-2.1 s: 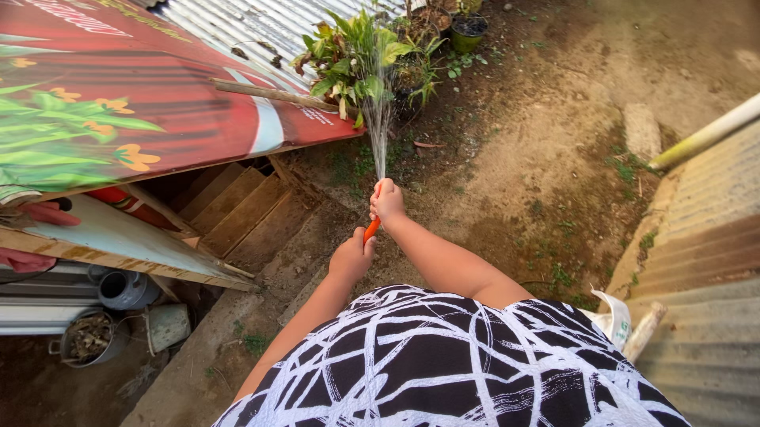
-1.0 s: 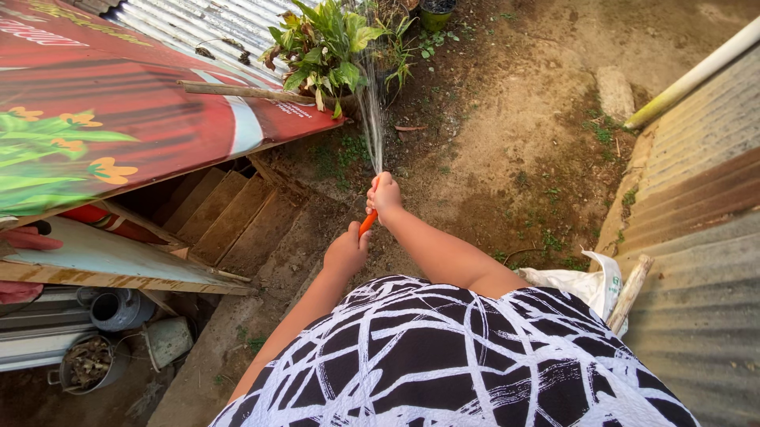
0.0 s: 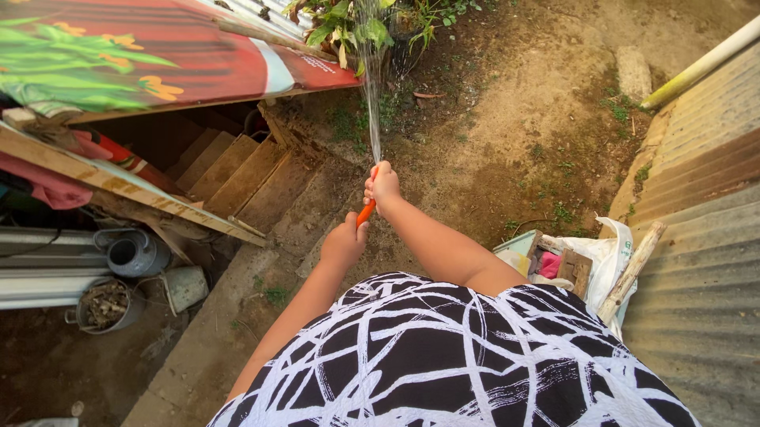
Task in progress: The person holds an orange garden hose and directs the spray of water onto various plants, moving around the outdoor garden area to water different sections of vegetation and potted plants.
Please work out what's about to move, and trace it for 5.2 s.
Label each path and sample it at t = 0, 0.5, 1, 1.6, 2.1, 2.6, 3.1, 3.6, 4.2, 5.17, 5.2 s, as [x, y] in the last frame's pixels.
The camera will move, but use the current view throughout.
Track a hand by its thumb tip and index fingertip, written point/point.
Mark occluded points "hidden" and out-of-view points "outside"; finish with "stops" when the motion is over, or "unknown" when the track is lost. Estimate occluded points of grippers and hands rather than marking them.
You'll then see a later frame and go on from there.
orange garden hose: [366, 212] [378, 200] [413, 135] [443, 97] [454, 103] [457, 100] [455, 104] [450, 119] [462, 111] stops
left hand: [366, 224]/[356, 224] [376, 210]/[366, 210] [413, 143]/[402, 145] [449, 98]/[437, 105] [460, 107]/[448, 117] [462, 104]/[450, 114] [459, 108]/[448, 118] [460, 97]/[446, 91] [471, 71]/[466, 54] [475, 107]/[466, 91] [475, 107]/[466, 91]
right hand: [379, 166]/[374, 176] [397, 154]/[391, 162] [432, 93]/[428, 100] [451, 66]/[448, 71] [470, 77]/[468, 79] [471, 70]/[468, 73] [468, 73]/[465, 76] [470, 69]/[467, 73] [483, 68]/[478, 71] [488, 71]/[484, 73] [487, 70]/[484, 73]

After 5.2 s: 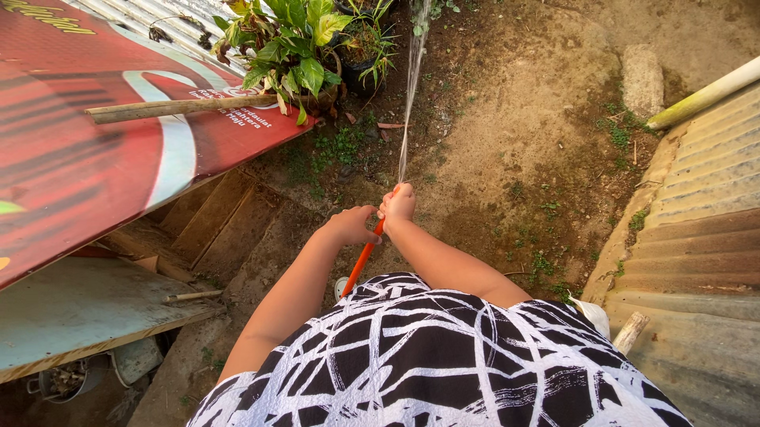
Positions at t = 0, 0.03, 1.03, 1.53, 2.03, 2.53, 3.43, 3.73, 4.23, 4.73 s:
orange garden hose: [367, 251] [367, 251] [367, 252] [370, 256] [371, 256] [374, 254] [373, 253] [372, 254] [367, 263] [349, 272]
left hand: [378, 246]/[375, 214] [378, 246]/[375, 214] [381, 249]/[376, 216] [385, 253]/[379, 224] [387, 254]/[381, 228] [393, 247]/[379, 232] [389, 251]/[379, 233] [390, 252]/[380, 232] [387, 251]/[377, 241] [371, 257]/[363, 249]
right hand: [400, 187]/[396, 192] [400, 186]/[395, 191] [402, 187]/[397, 191] [408, 190]/[404, 197] [413, 190]/[407, 198] [412, 190]/[407, 199] [412, 188]/[405, 203] [413, 189]/[405, 204] [408, 191]/[400, 205] [389, 196]/[383, 206]

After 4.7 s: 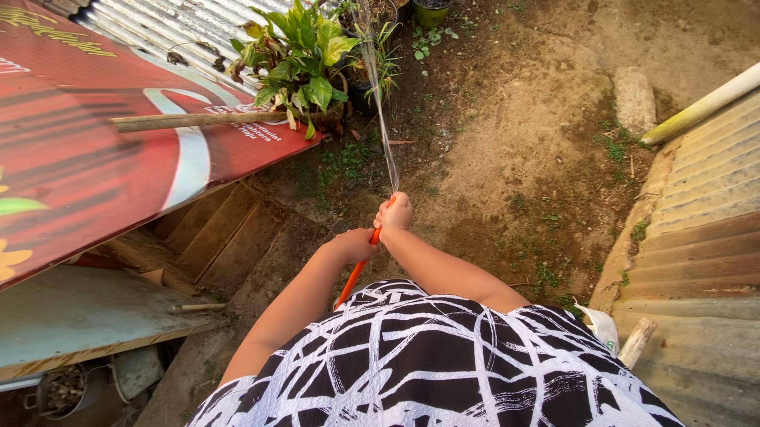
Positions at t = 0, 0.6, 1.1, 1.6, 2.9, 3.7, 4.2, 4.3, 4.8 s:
orange garden hose: [359, 268] [305, 285] [284, 338] outside outside outside outside outside outside
left hand: [379, 253]/[372, 247] [307, 296]/[304, 295] [283, 357]/[286, 347] outside outside outside outside outside outside
right hand: [397, 194]/[392, 203] [331, 240]/[326, 247] [300, 291]/[294, 299] [287, 388]/[281, 397] outside outside outside outside outside

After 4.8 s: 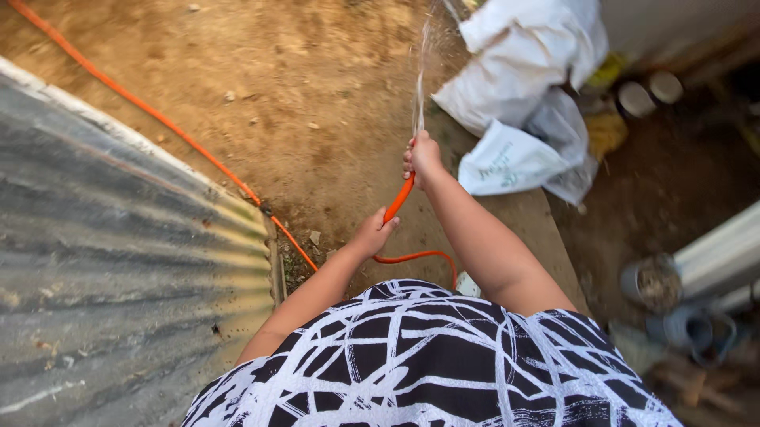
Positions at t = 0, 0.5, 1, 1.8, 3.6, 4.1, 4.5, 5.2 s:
orange garden hose: [400, 198] [418, 82] [303, 63] outside outside outside outside outside
left hand: [397, 220]/[391, 220] [428, 103]/[418, 104] [296, 102]/[281, 104] outside outside outside outside outside
right hand: [418, 136]/[412, 144] [409, 7]/[408, 37] outside/[258, 7] outside outside outside outside outside

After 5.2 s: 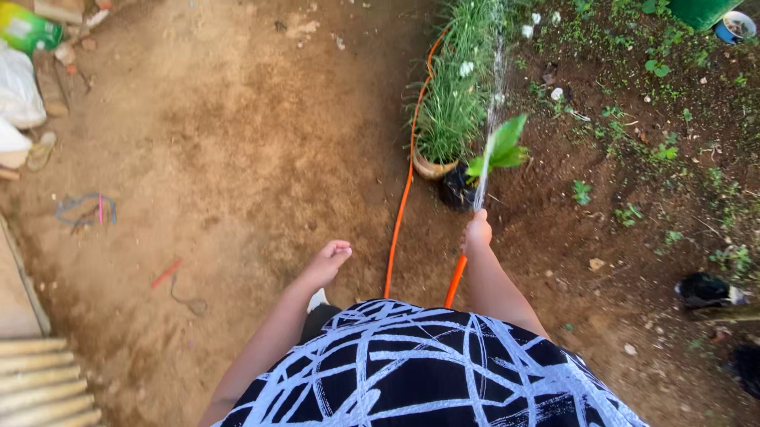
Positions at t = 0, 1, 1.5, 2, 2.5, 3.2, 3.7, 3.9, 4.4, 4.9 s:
orange garden hose: [457, 273] [330, 71] outside [247, 2] [174, 39] [184, 12] outside outside outside outside
left hand: [349, 249]/[349, 244] [264, 24]/[269, 26] outside outside [232, 18]/[240, 23] outside outside outside outside outside
right hand: [484, 208]/[473, 227] [367, 33]/[353, 42] outside outside [196, 44]/[185, 40] [224, 4]/[210, 3] outside outside outside outside

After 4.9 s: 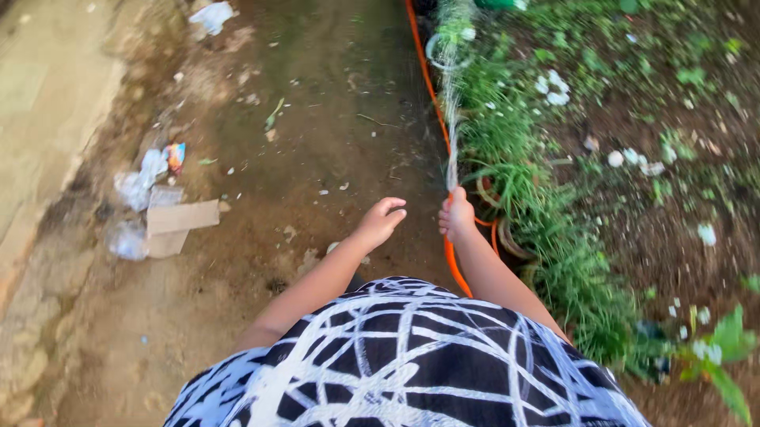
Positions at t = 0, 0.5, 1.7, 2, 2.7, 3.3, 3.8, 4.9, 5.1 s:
orange garden hose: [451, 260] [381, 162] outside outside outside outside outside outside outside
left hand: [403, 213]/[404, 203] [375, 134]/[373, 128] outside outside outside outside outside outside outside
right hand: [453, 188]/[450, 209] [398, 102]/[390, 119] outside outside outside outside outside outside outside

